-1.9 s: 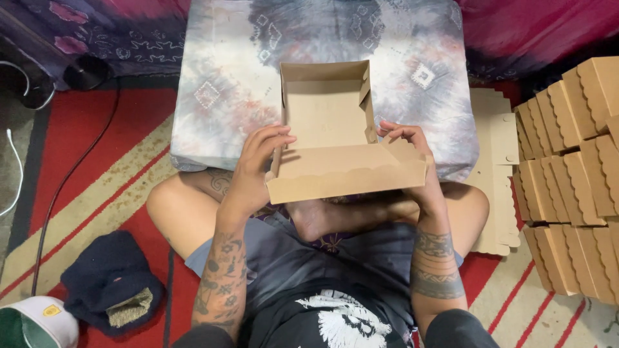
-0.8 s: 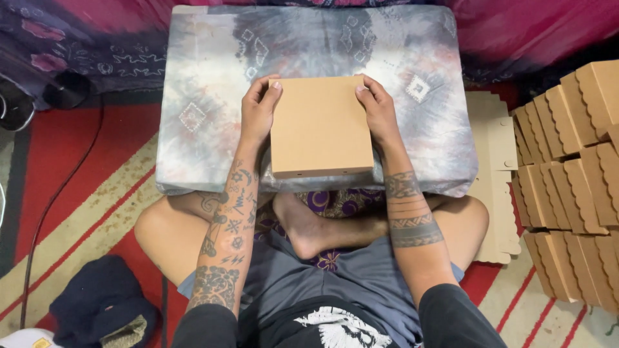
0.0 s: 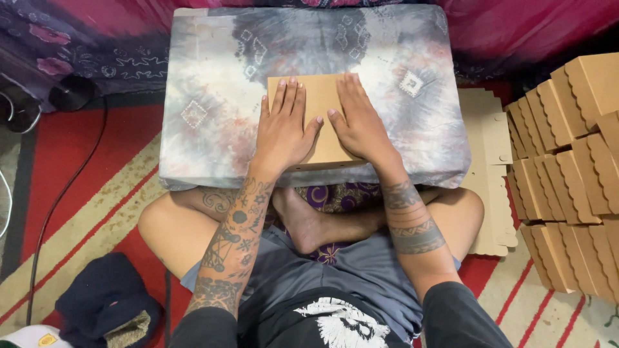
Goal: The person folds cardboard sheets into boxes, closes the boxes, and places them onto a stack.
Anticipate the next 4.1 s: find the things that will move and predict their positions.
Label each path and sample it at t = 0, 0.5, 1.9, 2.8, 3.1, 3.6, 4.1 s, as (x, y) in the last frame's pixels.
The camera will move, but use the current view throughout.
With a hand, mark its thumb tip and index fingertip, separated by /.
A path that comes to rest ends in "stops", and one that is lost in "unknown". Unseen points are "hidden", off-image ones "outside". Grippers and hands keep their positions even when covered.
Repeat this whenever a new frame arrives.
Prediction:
folded brown cardboard box: (314, 121) (317, 122) (376, 146) (587, 83) outside outside outside
left hand: (321, 118)/(303, 88) (263, 97)/(257, 81) (344, 111)/(322, 84) (504, 93)/(476, 72) (558, 116)/(552, 96) (536, 121)/(529, 116) (585, 135)/(568, 109)
right hand: (330, 112)/(338, 81) (378, 106)/(374, 92) (399, 180)/(401, 150) (557, 133)/(540, 135) (605, 94)/(589, 93) outside outside

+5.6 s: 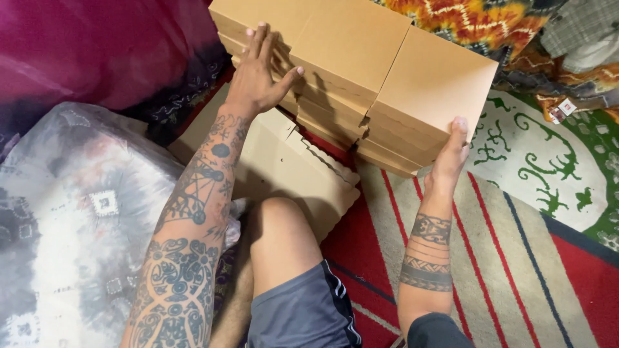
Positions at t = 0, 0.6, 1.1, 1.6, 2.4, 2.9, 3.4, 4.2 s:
flat die-cut cardboard sheet: (276, 159) (276, 159) (257, 156) (251, 154) (251, 161) (254, 180) (128, 228) (52, 301)
folded brown cardboard box: (435, 85) (430, 98) (430, 98) (430, 98) (430, 98) (430, 98) hidden hidden
left hand: (301, 66)/(272, 27) (234, 214)/(222, 191) (242, 215)/(236, 199) (293, 215)/(290, 201) (246, 218)/(240, 201) (161, 253)/(172, 209) outside outside
right hand: (459, 121)/(459, 122) (324, 185)/(330, 169) (329, 181)/(328, 172) (331, 185)/(329, 178) (315, 177)/(319, 176) (328, 196)/(348, 184) outside outside/(87, 315)

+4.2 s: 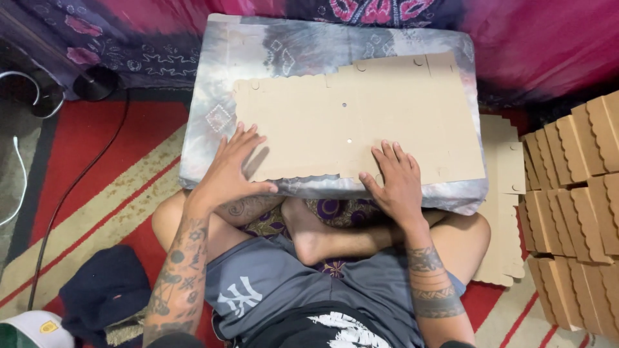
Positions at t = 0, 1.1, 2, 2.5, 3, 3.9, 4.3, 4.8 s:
flat die-cut cardboard sheet: (358, 121) (332, 128) (338, 126) (348, 125) (355, 124) (365, 124) (366, 116) (367, 118)
left hand: (279, 193)/(266, 139) (264, 172)/(257, 162) (280, 179)/(271, 171) (292, 182)/(284, 169) (308, 181)/(300, 162) (350, 197)/(335, 160) (348, 206)/(342, 161) (355, 205)/(351, 161)
right hand: (360, 174)/(374, 151) (264, 188)/(265, 165) (281, 190)/(281, 167) (292, 189)/(289, 167) (308, 182)/(305, 162) (362, 173)/(364, 166) (358, 148)/(367, 133) (355, 182)/(356, 160)

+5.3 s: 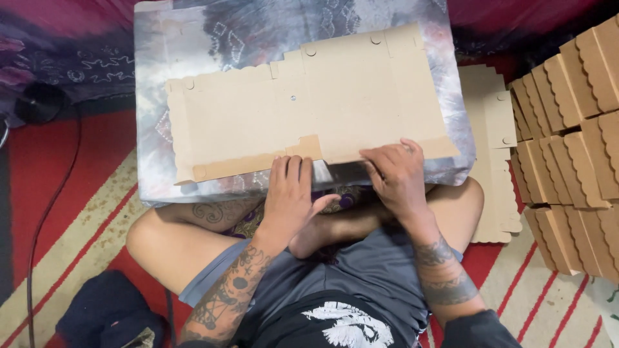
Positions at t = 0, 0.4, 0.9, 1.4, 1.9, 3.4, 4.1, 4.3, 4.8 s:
flat die-cut cardboard sheet: (309, 108) (308, 107) (310, 108) (308, 107) (308, 110) (281, 111) (224, 105) stops
left hand: (336, 199)/(309, 157) (338, 204)/(325, 154) (332, 205)/(323, 157) (336, 210)/(323, 159) (352, 197)/(338, 157) (365, 202)/(356, 161) (349, 197)/(333, 160) stops
right hand: (360, 161)/(360, 154) (350, 138)/(352, 133) (335, 174)/(337, 157) (337, 178)/(345, 156) (362, 174)/(375, 149) (375, 187)/(382, 165) (349, 177)/(344, 164) (349, 182)/(342, 166) (350, 182)/(338, 164)

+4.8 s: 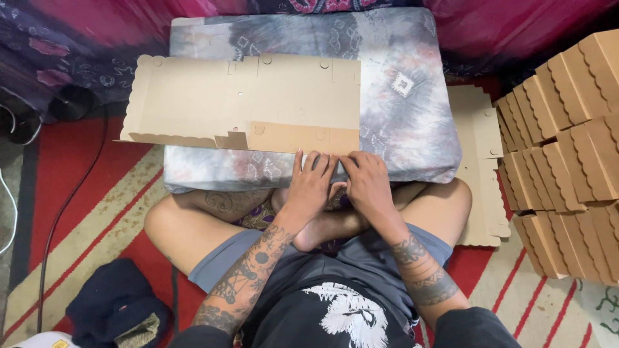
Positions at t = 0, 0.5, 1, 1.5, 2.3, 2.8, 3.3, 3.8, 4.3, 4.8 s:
flat die-cut cardboard sheet: (244, 104) (240, 106) (236, 105) (247, 96) (310, 81) (303, 82) (288, 87) (297, 85) (309, 83) (321, 74)
left hand: (346, 185)/(335, 156) (348, 188)/(335, 156) (345, 187)/(333, 153) (347, 190)/(337, 153) (270, 157)/(262, 142) (281, 177)/(276, 157) (227, 160)/(216, 141) (273, 178)/(280, 158) (271, 174)/(270, 170) (286, 170)/(286, 164)
right hand: (351, 174)/(341, 158) (337, 136)/(365, 113) (347, 128)/(348, 112) (351, 133)/(353, 112) (344, 168)/(342, 166) (355, 172)/(355, 163) (351, 166)/(370, 146) (313, 168)/(314, 149) (295, 161)/(293, 144) (287, 148)/(289, 129)

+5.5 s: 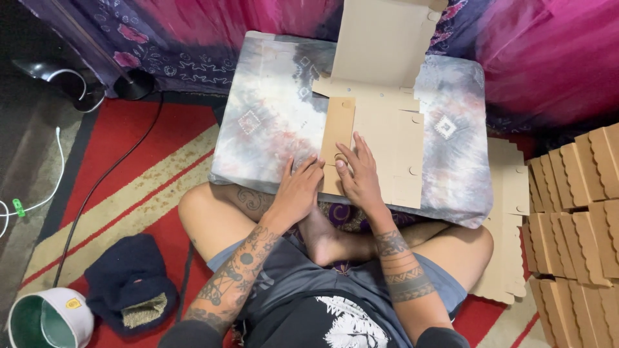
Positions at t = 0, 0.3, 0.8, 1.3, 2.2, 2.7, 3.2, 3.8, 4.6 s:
flat die-cut cardboard sheet: (377, 104) (375, 106) (375, 109) (377, 107) (373, 114) (371, 115) (372, 116) (371, 129) (370, 135)
left hand: (320, 182)/(322, 179) (323, 180)/(322, 178) (321, 170)/(312, 136) (326, 170)/(318, 130) (332, 170)/(307, 134) (328, 155)/(305, 115) (329, 146)/(304, 113) stops
right hand: (336, 162)/(337, 145) (331, 168)/(330, 152) (329, 169)/(331, 151) (329, 172)/(331, 154) (338, 183)/(339, 167) (334, 169)/(337, 150) (333, 170)/(336, 150) (335, 183)/(337, 163) (332, 164)/(335, 144)

